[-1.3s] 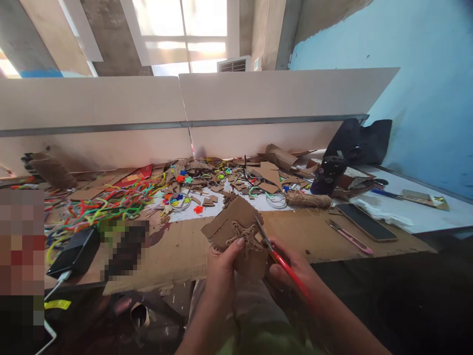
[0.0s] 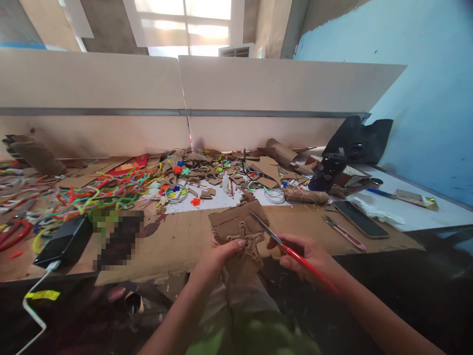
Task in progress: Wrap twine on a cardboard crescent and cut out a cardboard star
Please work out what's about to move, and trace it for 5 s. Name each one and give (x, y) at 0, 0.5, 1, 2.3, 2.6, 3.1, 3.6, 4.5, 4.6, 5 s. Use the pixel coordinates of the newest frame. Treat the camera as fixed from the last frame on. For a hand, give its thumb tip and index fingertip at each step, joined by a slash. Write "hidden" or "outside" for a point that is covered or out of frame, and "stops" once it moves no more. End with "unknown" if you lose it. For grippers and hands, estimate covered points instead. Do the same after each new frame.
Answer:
red-handled scissors: (286, 249) (281, 241) (274, 225) (267, 200) (270, 199) (265, 205) (274, 213) (273, 238) stops
cardboard piece with twine star: (241, 238) (240, 239) (240, 233) (238, 208) (239, 204) (238, 212) (226, 206) (230, 208) stops
left hand: (248, 241)/(246, 224) (248, 246)/(249, 231) (243, 242)/(245, 231) (227, 209)/(231, 207) (223, 212)/(229, 208) (243, 220)/(243, 213) (233, 215)/(228, 208) (235, 218)/(231, 212) (236, 219)/(233, 213) (236, 223)/(234, 217)
right hand: (274, 258)/(269, 251) (270, 252)/(265, 246) (265, 233)/(265, 234) (250, 210)/(258, 195) (252, 207)/(260, 193) (251, 217)/(257, 200) (263, 222)/(261, 213) (268, 249)/(255, 242) (267, 248)/(255, 243) (267, 255)/(260, 248)

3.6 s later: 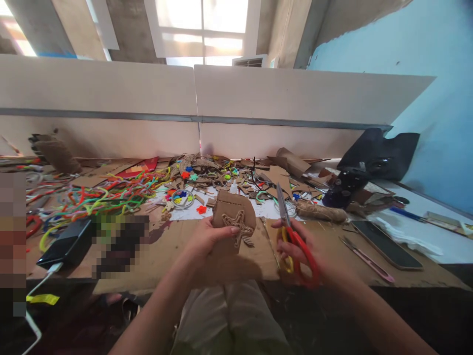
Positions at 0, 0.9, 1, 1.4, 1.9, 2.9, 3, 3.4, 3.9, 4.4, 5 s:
red-handled scissors: (288, 231) (286, 261) (286, 261) (289, 264) (289, 265) (285, 267) (285, 267) (285, 268) (293, 274) stops
cardboard piece with twine star: (235, 219) (239, 222) (239, 222) (239, 223) (240, 225) (238, 229) (238, 228) (238, 230) (236, 232) (238, 238) (237, 240)
left hand: (242, 230)/(237, 220) (245, 234)/(240, 226) (246, 236)/(241, 227) (246, 240)/(243, 231) (247, 241)/(243, 231) (244, 244)/(242, 232) (244, 244)/(242, 232) (242, 245)/(240, 232) (237, 245)/(237, 233) (236, 248)/(237, 237) (235, 249)/(235, 239)
right hand: (276, 242)/(273, 229) (282, 274)/(265, 262) (280, 274)/(265, 263) (281, 281)/(270, 269) (280, 282)/(275, 273) (274, 283)/(273, 276) (274, 285)/(273, 277) (277, 287)/(269, 273) (290, 298)/(276, 282) (291, 297)/(277, 275) (291, 299)/(288, 291)

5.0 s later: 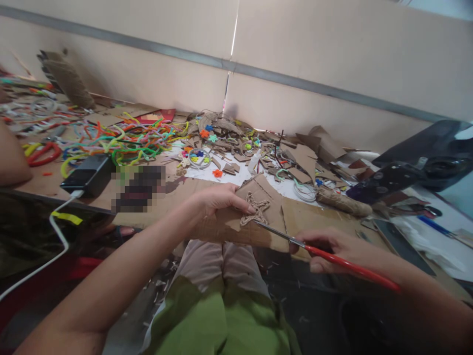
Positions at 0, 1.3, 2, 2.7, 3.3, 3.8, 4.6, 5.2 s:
red-handled scissors: (309, 249) (320, 244) (306, 233) (316, 202) (315, 216) (312, 244) (305, 247) (301, 248)
cardboard piece with twine star: (256, 207) (249, 192) (249, 191) (264, 201) (256, 200) (260, 200) (264, 208) (264, 210)
left hand: (254, 214)/(252, 205) (250, 205)/(249, 194) (254, 194)/(250, 190) (280, 208)/(268, 197) (272, 211)/(261, 198) (273, 213)/(263, 201) (274, 226)/(268, 213) (274, 226)/(270, 214)
right hand: (306, 270)/(298, 263) (316, 260)/(294, 243) (295, 239)/(282, 225) (295, 210)/(297, 192) (301, 229)/(291, 207) (302, 258)/(285, 223) (292, 263)/(274, 226) (295, 262)/(268, 230)

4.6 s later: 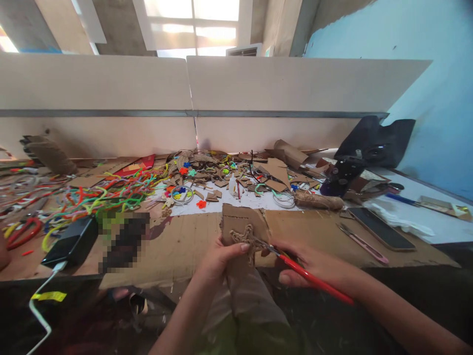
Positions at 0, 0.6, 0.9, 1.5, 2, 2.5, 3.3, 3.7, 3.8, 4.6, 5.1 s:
cardboard piece with twine star: (242, 232) (244, 233) (245, 234) (245, 236) (248, 238) (248, 239) (249, 239) (249, 238) (249, 238) (251, 241) (246, 241)
left hand: (252, 247)/(248, 234) (253, 247)/(250, 235) (255, 248)/(254, 236) (259, 244)/(256, 232) (261, 244)/(255, 232) (262, 244)/(256, 232) (263, 244)/(257, 235) (264, 245)/(257, 237) (264, 245)/(257, 237) (264, 248)/(259, 239) (257, 254)/(254, 242)
right hand: (276, 280)/(260, 244) (275, 278)/(254, 251) (274, 277)/(253, 252) (270, 273)/(250, 245) (269, 271)/(252, 245) (266, 271)/(253, 245) (268, 271)/(259, 258) (267, 271)/(260, 257) (268, 271)/(259, 255) (270, 266)/(261, 255) (279, 270)/(277, 272)

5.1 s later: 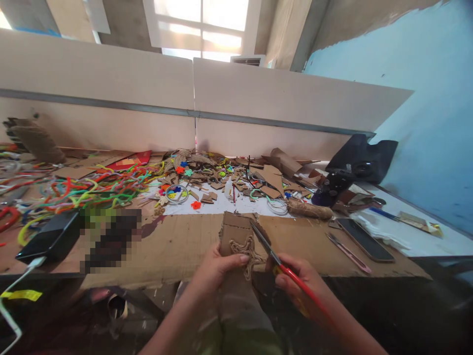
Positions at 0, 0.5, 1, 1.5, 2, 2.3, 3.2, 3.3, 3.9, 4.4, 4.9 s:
red-handled scissors: (282, 266) (291, 260) (289, 230) (270, 223) (266, 222) (272, 217) (279, 214) stops
cardboard piece with twine star: (240, 245) (229, 232) (220, 223) (245, 229) (245, 231) (245, 226) (246, 216) stops
left hand: (252, 259)/(248, 246) (229, 254)/(233, 248) (220, 239)/(220, 228) (248, 248)/(250, 237) (246, 252)/(249, 241) (239, 229)/(237, 217) (256, 223)/(253, 225) (255, 224)/(253, 225) (243, 220)/(250, 221) (252, 221)/(245, 214) (251, 219)/(243, 218)
right hand: (271, 275)/(269, 277) (277, 272)/(279, 268) (280, 232)/(277, 228) (252, 233)/(258, 213) (249, 237)/(253, 214) (253, 227)/(262, 209) (259, 217)/(271, 210) (259, 217)/(271, 209) (258, 215)/(271, 208) (257, 214)/(270, 204) (260, 216)/(268, 204)

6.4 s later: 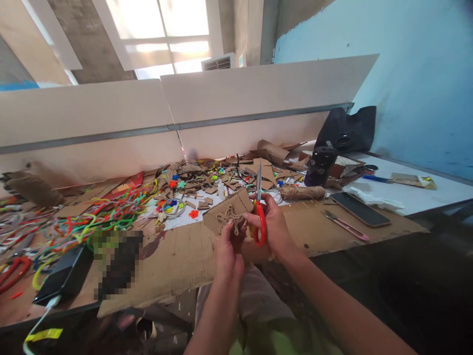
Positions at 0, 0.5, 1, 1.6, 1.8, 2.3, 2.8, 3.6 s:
red-handled scissors: (259, 205) (257, 206) (261, 206) (282, 233) (280, 242) (271, 239) (263, 236) (260, 237)
cardboard piece with twine star: (229, 213) (230, 215) (231, 216) (217, 214) (219, 213) (224, 217) stops
left hand: (233, 221)/(232, 220) (233, 222)/(233, 221) (234, 221)/(232, 221) (220, 219)/(217, 220) (223, 219)/(218, 218) (230, 221)/(225, 220) (231, 221)/(227, 222) (233, 218)/(230, 218)
right hand: (243, 214)/(252, 198) (242, 214)/(250, 200) (245, 214)/(252, 200) (273, 240)/(266, 230) (269, 254)/(264, 245) (260, 252)/(255, 244) (253, 244)/(248, 237) (245, 243)/(242, 230)

